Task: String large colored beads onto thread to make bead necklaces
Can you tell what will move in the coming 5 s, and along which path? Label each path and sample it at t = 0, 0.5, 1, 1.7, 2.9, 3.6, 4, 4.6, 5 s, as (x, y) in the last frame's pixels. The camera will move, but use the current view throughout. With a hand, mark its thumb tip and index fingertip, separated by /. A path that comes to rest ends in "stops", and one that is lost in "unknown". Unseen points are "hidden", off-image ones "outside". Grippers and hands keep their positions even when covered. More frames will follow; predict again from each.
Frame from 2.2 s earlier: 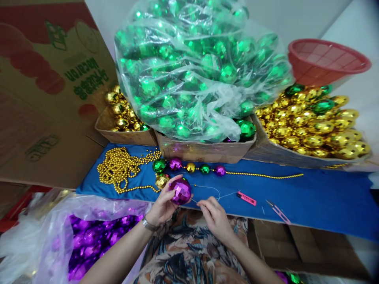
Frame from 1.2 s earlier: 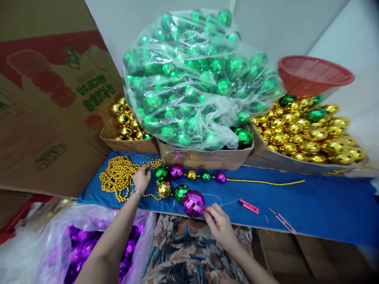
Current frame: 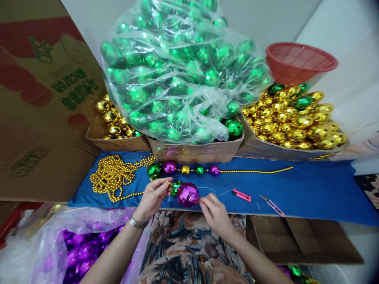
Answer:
large faceted purple bead: (188, 195) (199, 195) (209, 203) (183, 184) hidden hidden (184, 183) stops
faceted gold bead: hidden hidden hidden hidden hidden (249, 151) (250, 162) (223, 169) (227, 184)
long needle with white thread: hidden hidden hidden hidden hidden (254, 177) (249, 182) (229, 186) (223, 176)
tiny gold spacer bead: (170, 184) (194, 193) (194, 189) (194, 184) stops
left hand: (170, 184)/(172, 180) (191, 196)/(193, 193) (212, 213)/(214, 193) (187, 190)/(187, 179) (278, 130)/(285, 123) (247, 146)/(248, 147) (256, 168)/(249, 152) (229, 176)/(221, 162) (172, 161)/(172, 159)
right hand: (202, 202)/(197, 204) (207, 196)/(203, 188) (216, 191)/(208, 193) (336, 173)/(327, 174) (261, 184)/(248, 182) (265, 197)/(254, 190) (259, 199)/(249, 192) (237, 197)/(227, 192) (233, 196)/(227, 195)

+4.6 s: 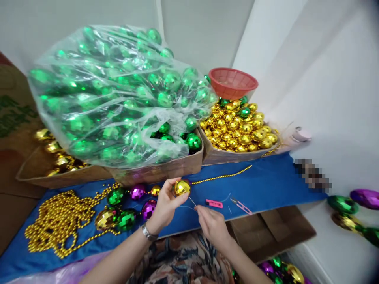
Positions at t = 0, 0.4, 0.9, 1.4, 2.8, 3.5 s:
faceted gold bead: (182, 188) (187, 201) (180, 202) (172, 209) (177, 207) (181, 207)
long needle with white thread: (193, 203) (188, 193) (178, 194) (167, 201) (172, 203) (176, 198)
tiny gold spacer bead: hidden hidden hidden (124, 186) (169, 201) hidden
left hand: (187, 194)/(180, 180) (131, 189)/(133, 186) (111, 195)/(110, 195) (121, 186)/(125, 183) (170, 200)/(170, 199) (166, 195)/(170, 192)
right hand: (201, 213)/(192, 210) (197, 212)/(193, 212) (191, 213)/(188, 217) (185, 219)/(182, 225) (187, 213)/(185, 217) (186, 206)/(179, 205)

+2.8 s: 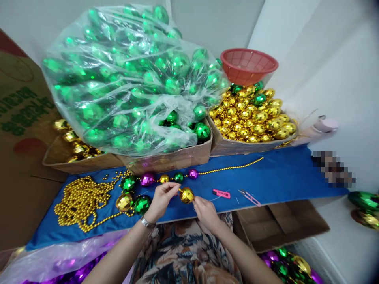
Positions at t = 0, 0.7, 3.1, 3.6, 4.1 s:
faceted gold bead: (187, 195) (191, 195) hidden (197, 198) (197, 198)
faceted green bead: hidden hidden hidden (167, 155) (170, 171)
long needle with white thread: (181, 191) (185, 186) (187, 184) (187, 189) (184, 190)
left hand: (179, 188)/(179, 187) (176, 182)/(179, 180) (177, 151)/(170, 144) (166, 149)/(171, 146) (166, 167)/(170, 163)
right hand: (196, 201)/(193, 204) (195, 194)/(188, 193) (199, 196)/(192, 197) (197, 203)/(190, 201) (197, 206)/(190, 203)

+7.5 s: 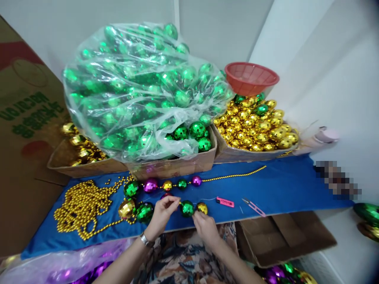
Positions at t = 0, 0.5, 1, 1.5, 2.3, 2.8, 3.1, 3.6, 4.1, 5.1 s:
faceted green bead: (187, 208) (196, 207) (194, 214) stops
smaller faceted purple bead: hidden hidden hidden hidden hidden (147, 153) (149, 157) (160, 180) (160, 184) (180, 199)
long needle with white thread: (181, 203) (188, 198) (191, 189) (187, 194) (186, 196) (180, 197) (181, 195) (180, 196) (179, 203) (190, 203)
tiny gold spacer bead: (179, 201) (188, 197) hidden hidden hidden hidden hidden hidden hidden hidden
left hand: (179, 202)/(179, 202) (185, 200)/(186, 197) (162, 152)/(162, 150) (158, 148)/(163, 147) (156, 150)/(155, 151) (153, 158)/(157, 151) (153, 160)/(157, 154) (156, 176)/(160, 171) (153, 176)/(159, 175) (180, 202)/(177, 189)
right hand: (195, 216)/(192, 220) (192, 203)/(187, 200) (200, 201)/(193, 200) (197, 205)/(190, 203) (196, 207)/(188, 207) (193, 207)/(185, 206) (194, 208)/(186, 205) (195, 211)/(187, 208) (192, 215)/(186, 213) (194, 209)/(188, 205)

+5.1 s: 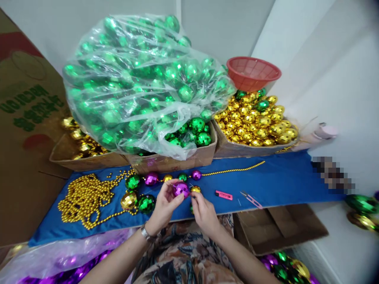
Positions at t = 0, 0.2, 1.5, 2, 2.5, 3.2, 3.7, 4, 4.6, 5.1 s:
smaller faceted purple bead: (181, 190) (184, 192) (169, 189) (203, 192) (209, 180) stops
long needle with white thread: (190, 194) (205, 192) (274, 182) (254, 180) (250, 183) hidden hidden hidden hidden hidden
left hand: (182, 192)/(178, 180) (180, 183)/(185, 181) (191, 180)/(189, 183) (220, 162)/(218, 167) (241, 159)/(238, 162) (231, 171)/(229, 172) (231, 183)/(225, 185) (226, 179)/(219, 181) (209, 169)/(205, 172) (208, 168)/(204, 169)
right hand: (194, 199)/(189, 195) (194, 199)/(191, 190) (291, 181)/(290, 181) (274, 174)/(268, 178) (270, 173)/(261, 176) (233, 177)/(219, 176) (229, 177)/(228, 181) (252, 166)/(250, 165) (263, 159)/(261, 158) (226, 173)/(220, 167)

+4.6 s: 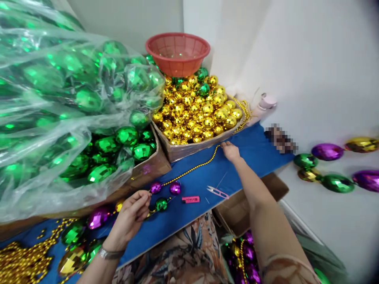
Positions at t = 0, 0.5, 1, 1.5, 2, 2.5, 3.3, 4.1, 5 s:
smaller faceted purple bead: (175, 189) (175, 189) (161, 198) (159, 200) (157, 203) (162, 207) hidden (162, 209) (159, 203)
necklace of gold chain and colored beads: (120, 207) (117, 211) (112, 215) (111, 216) (102, 225) (82, 250) (114, 221) (114, 220) (114, 218)
left hand: (150, 194)/(149, 197) (139, 200)/(139, 201) (130, 214)/(135, 215) (133, 213)/(139, 214) (137, 205)/(140, 206) (142, 192)/(144, 196) (178, 223)/(174, 227) (154, 223)/(157, 195) (151, 219)/(139, 183)
right hand: (222, 147)/(221, 146) (161, 200)/(154, 194) (130, 210)/(140, 203) (124, 211)/(113, 203) (114, 224)/(127, 227) unknown

